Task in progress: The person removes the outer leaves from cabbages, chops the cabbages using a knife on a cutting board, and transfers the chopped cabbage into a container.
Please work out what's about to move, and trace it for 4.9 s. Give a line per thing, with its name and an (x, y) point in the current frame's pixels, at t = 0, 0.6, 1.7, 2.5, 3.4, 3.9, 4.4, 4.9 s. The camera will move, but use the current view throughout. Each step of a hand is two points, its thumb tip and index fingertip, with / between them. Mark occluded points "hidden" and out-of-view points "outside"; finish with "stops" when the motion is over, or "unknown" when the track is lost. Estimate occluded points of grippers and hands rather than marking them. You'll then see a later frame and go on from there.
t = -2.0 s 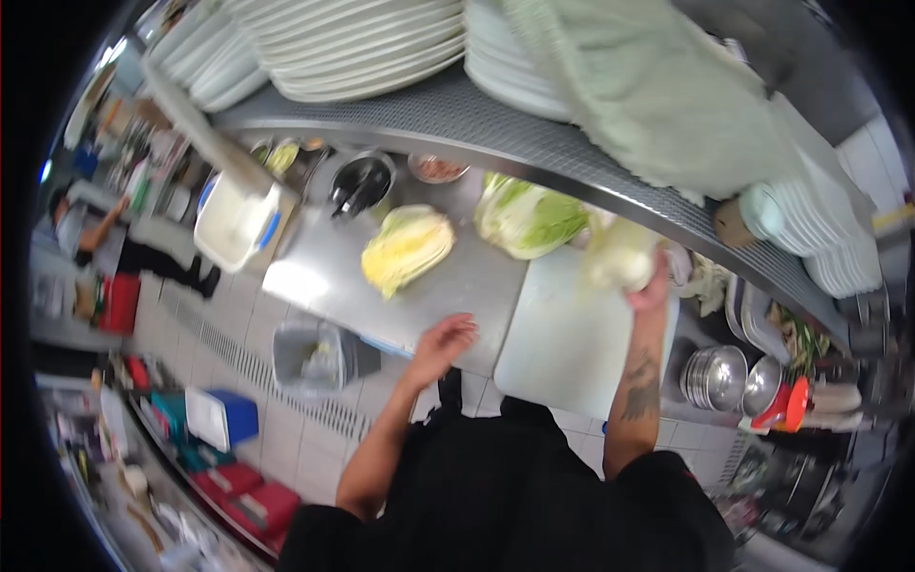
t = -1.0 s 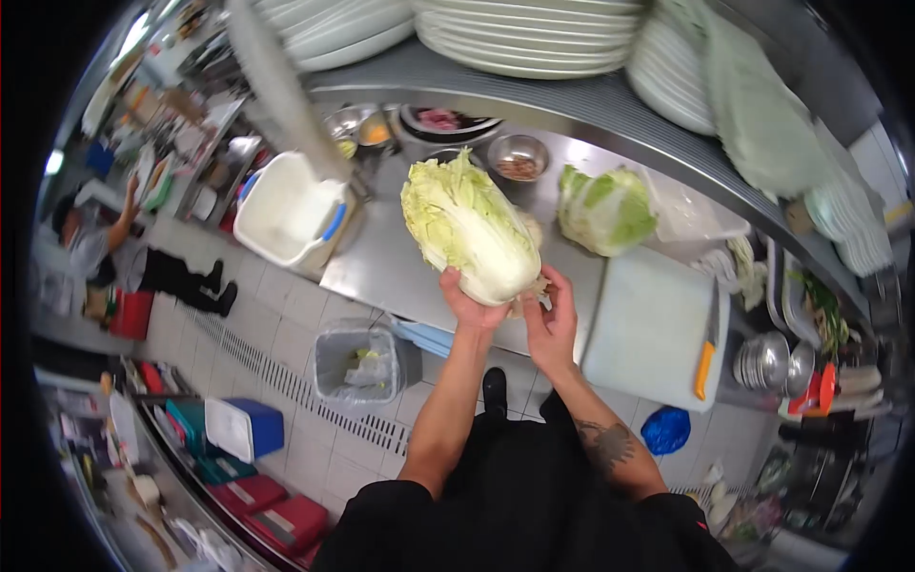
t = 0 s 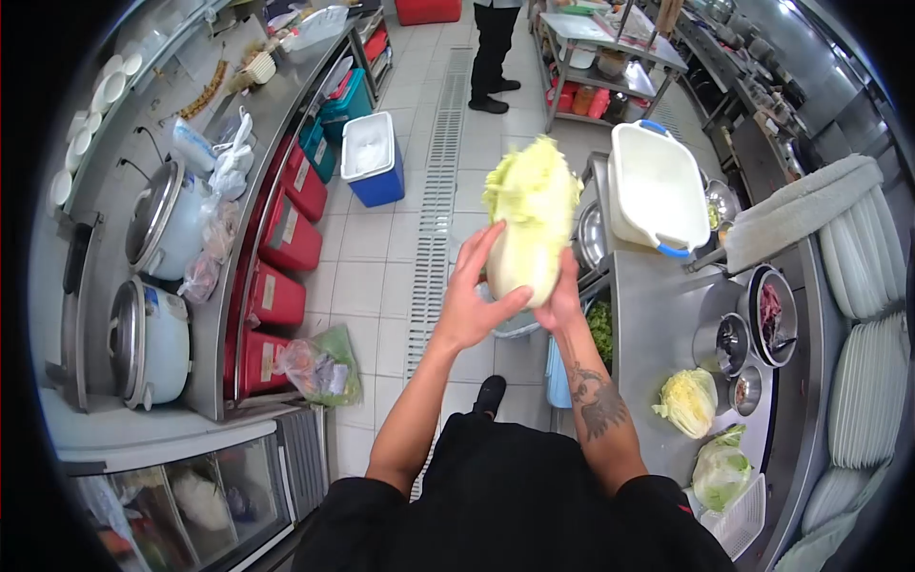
large pale napa cabbage: (530, 222) (474, 224) (445, 241) (408, 267) (586, 345) (644, 547) stops
orange-handled knife: outside outside outside outside outside outside outside (648, 560)
left hand: (524, 286)/(498, 226) (500, 267)/(492, 231) (433, 301)/(456, 255) (406, 339)/(436, 257) (575, 399)/(604, 381) (627, 548)/(659, 557) outside (636, 571)/(648, 571)
right hand: (570, 244)/(532, 223) (591, 259)/(616, 250) (490, 309)/(509, 303) (503, 297)/(526, 283) (656, 556)/(653, 555) outside outside outside

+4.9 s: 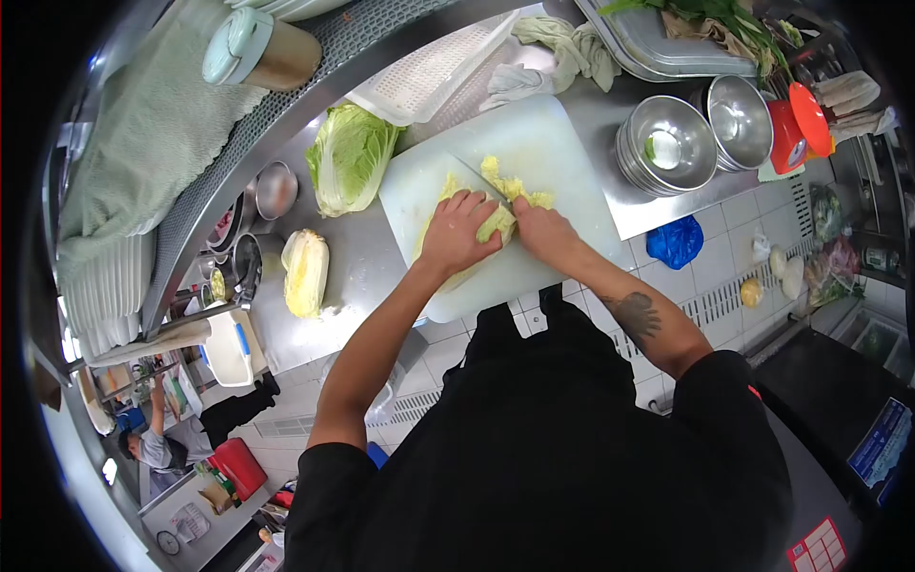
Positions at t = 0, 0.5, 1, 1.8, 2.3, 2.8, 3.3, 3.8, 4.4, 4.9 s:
large pale napa cabbage: (469, 229) (446, 260) stops
orange-handled knife: (493, 192) (620, 237) (545, 237) (338, 380) (475, 257) (480, 254) (481, 238) (470, 243) (493, 217) (459, 262)
left hand: (494, 235)/(492, 206) (529, 159)/(495, 149) (542, 200)/(530, 179) (287, 416)/(281, 415) (450, 255)/(436, 224) (465, 261)/(454, 228) (462, 274)/(448, 232) stops
right hand: (527, 220)/(530, 214) (620, 227)/(617, 200) (567, 265)/(562, 235) (371, 371)/(374, 360) (533, 289)/(536, 275) (541, 291)/(539, 279) (521, 262)/(523, 252) (524, 274)/(521, 261) (529, 254)/(531, 244) (517, 299)/(514, 287)

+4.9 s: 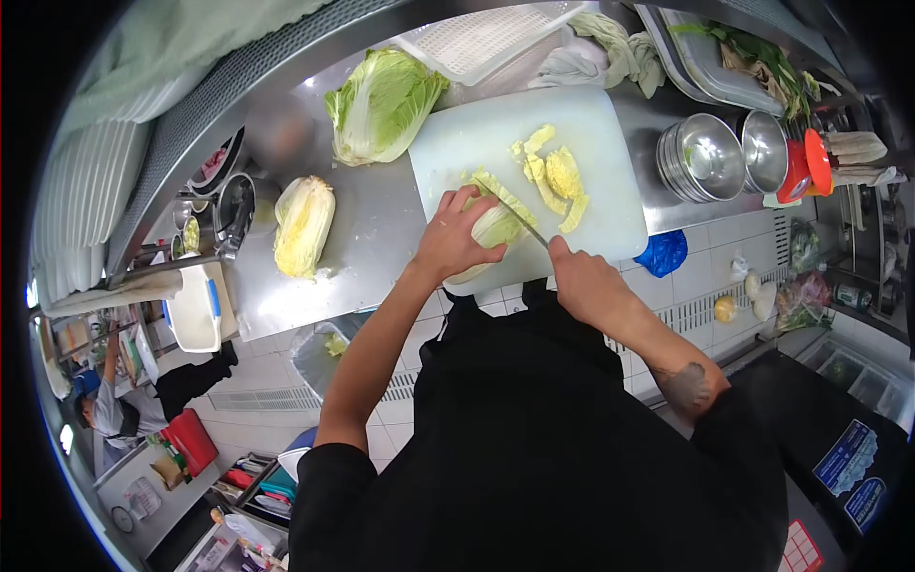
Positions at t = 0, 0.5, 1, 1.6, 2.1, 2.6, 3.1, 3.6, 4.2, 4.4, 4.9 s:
large pale napa cabbage: (485, 229) (485, 234) (479, 235) (482, 233) (483, 234) (476, 243) (477, 242) (471, 242) (475, 240) stops
orange-handled knife: (526, 226) (517, 216) (551, 209) (514, 238) (498, 218) (498, 235) (497, 245) (486, 229) (501, 246) (504, 250) (485, 226)
left hand: (498, 248)/(494, 202) (500, 247)/(494, 202) (488, 267)/(479, 220) (488, 258)/(485, 219) (488, 258)/(487, 217) (477, 267)/(474, 230) (477, 270)/(477, 232) (474, 268)/(472, 227) (481, 258)/(475, 229) (480, 256)/(480, 227) (483, 258)/(483, 231)
right hand: (568, 275)/(567, 262) (539, 253)/(540, 243) (575, 246)/(580, 237) (556, 286)/(556, 275) (524, 257)/(525, 246) (537, 275)/(539, 263) (531, 285)/(530, 272) (512, 265)/(514, 254) (545, 292)/(544, 278) (547, 295)/(544, 280) (517, 264)/(515, 253)

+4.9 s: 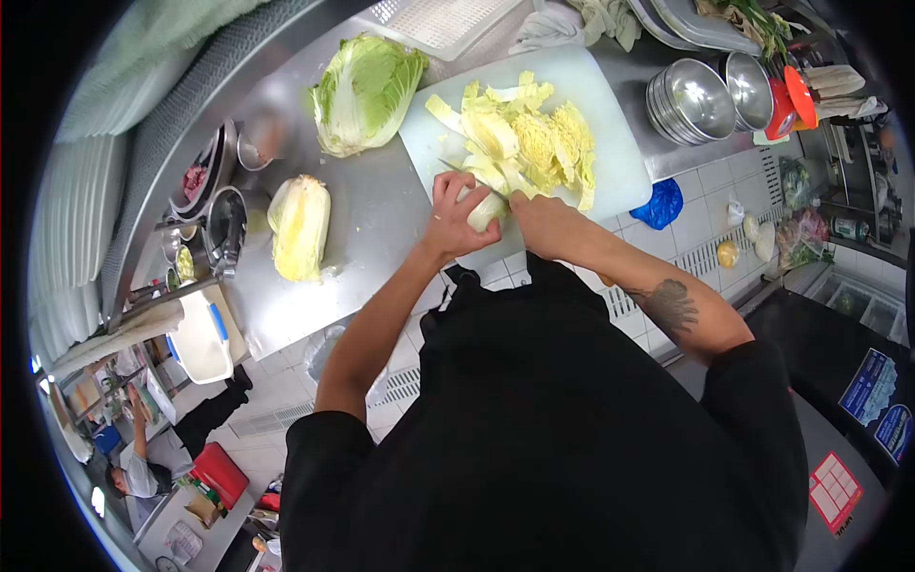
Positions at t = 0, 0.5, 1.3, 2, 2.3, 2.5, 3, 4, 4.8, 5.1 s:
large pale napa cabbage: (485, 209) (486, 209) (480, 214) (488, 212) (486, 219) (481, 216) (480, 215) (483, 215) (514, 152) (514, 152)
orange-handled knife: (493, 192) (514, 209) (506, 225) (502, 220) (485, 204) (494, 190) (489, 227) (481, 219) (515, 193) (592, 132)
left hand: (495, 225)/(491, 197) (493, 223)/(490, 194) (481, 221)/(476, 206) (486, 225)/(483, 209) (487, 226)/(481, 211) (484, 220)/(473, 209) (478, 222)/(472, 215) (483, 227)/(477, 220) (459, 233)/(433, 222) (456, 242)/(439, 229)
right hand: (531, 225)/(528, 214) (544, 245)/(543, 232) (567, 264)/(565, 253) (542, 247)/(542, 239) (527, 240)/(527, 229) (537, 223)/(540, 213) (556, 268)/(555, 260) (515, 244)/(514, 237) (561, 210)/(571, 201) (608, 145)/(614, 141)

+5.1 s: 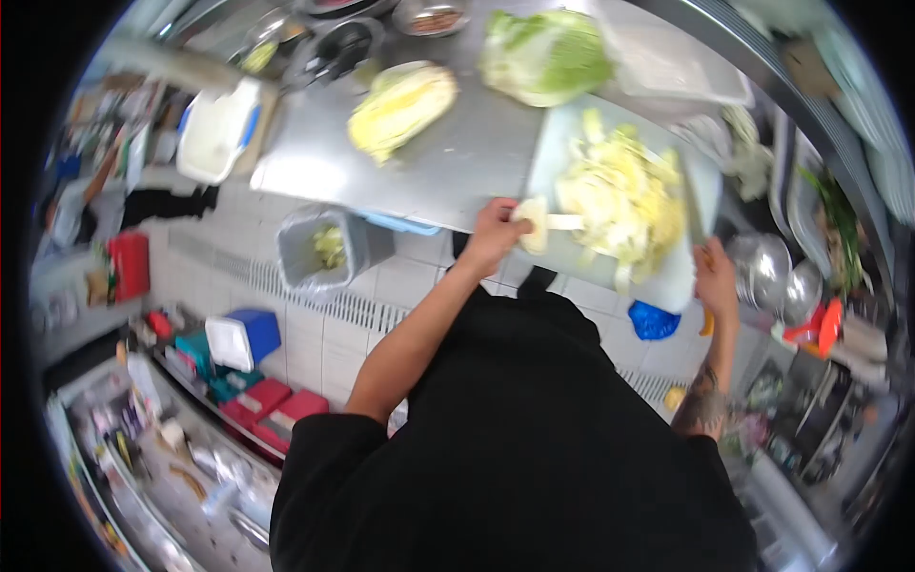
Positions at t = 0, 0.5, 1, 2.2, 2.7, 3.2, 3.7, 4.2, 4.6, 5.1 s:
large pale napa cabbage: (620, 197) (620, 197) (620, 197) (620, 197) (620, 193) (676, 155) (646, 197) stops
orange-handled knife: (696, 236) (697, 213) (697, 225) stops
white perforated plastic basket: (669, 60) (669, 60) (669, 60) (669, 60) (669, 60) (669, 60) (659, 88) (628, 105) (633, 92) (658, 88)
left hand: (533, 227)/(523, 206) (306, 250)/(293, 239) (579, 260)/(581, 179) (580, 130)/(566, 52) (611, 222)/(635, 165) (693, 149)/(707, 90) (629, 44)/(626, 23) (629, 75)/(625, 46) (609, 74)/(610, 44) (622, 73)/(625, 41)
right hand: (695, 253)/(700, 253) (683, 241)/(692, 231) (666, 170)/(690, 152) (670, 160)/(689, 136) (623, 213)/(653, 178) (714, 138)/(741, 111) (731, 68)/(742, 63) (692, 101)/(701, 102) (650, 115)/(661, 119) (713, 87)/(722, 94)

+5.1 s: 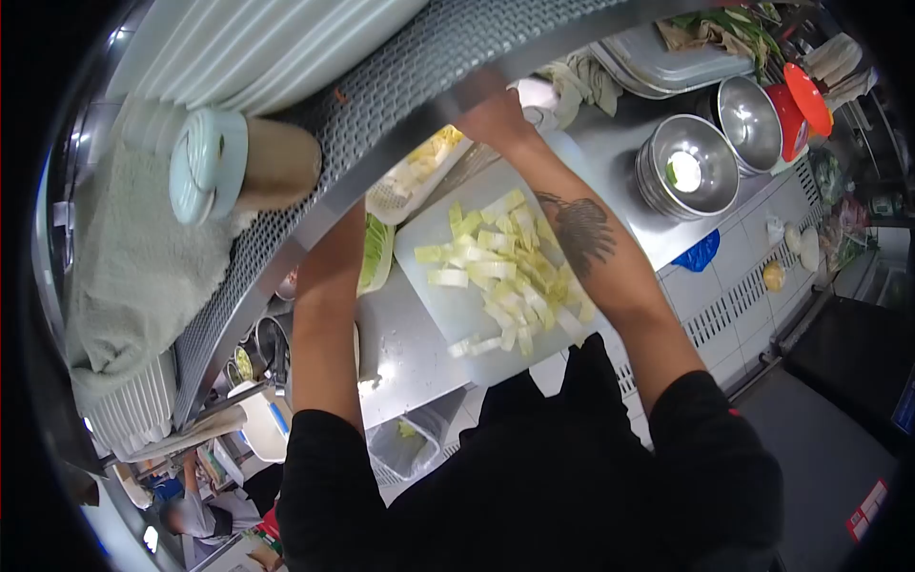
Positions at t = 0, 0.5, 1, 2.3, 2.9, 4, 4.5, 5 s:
large pale napa cabbage: (506, 272) (506, 272) (485, 269) (474, 231) (466, 249) (469, 267) (388, 183) (388, 183)
orange-handled knife: (585, 212) (585, 212) (585, 212) (585, 212) (585, 212) (585, 212) (585, 212) (569, 196)
green leafy napa cabbage: (375, 253) (375, 253) (375, 253) (375, 253) (375, 253) (375, 253) (339, 258) (360, 234)
left hand: (389, 202)/(369, 169) (470, 340)/(456, 269) (520, 316)/(466, 284) (351, 137)/(338, 128) (500, 291)/(443, 236) (457, 277)/(453, 256) (344, 275)/(325, 264) (350, 281)/(298, 276)
right hand: (444, 109)/(463, 93) (556, 345)/(563, 283) (507, 261)/(505, 224) (402, 103)/(401, 87) (454, 237)/(441, 220) (476, 277)/(464, 261) (506, 164)/(501, 138) (596, 238)/(596, 208)

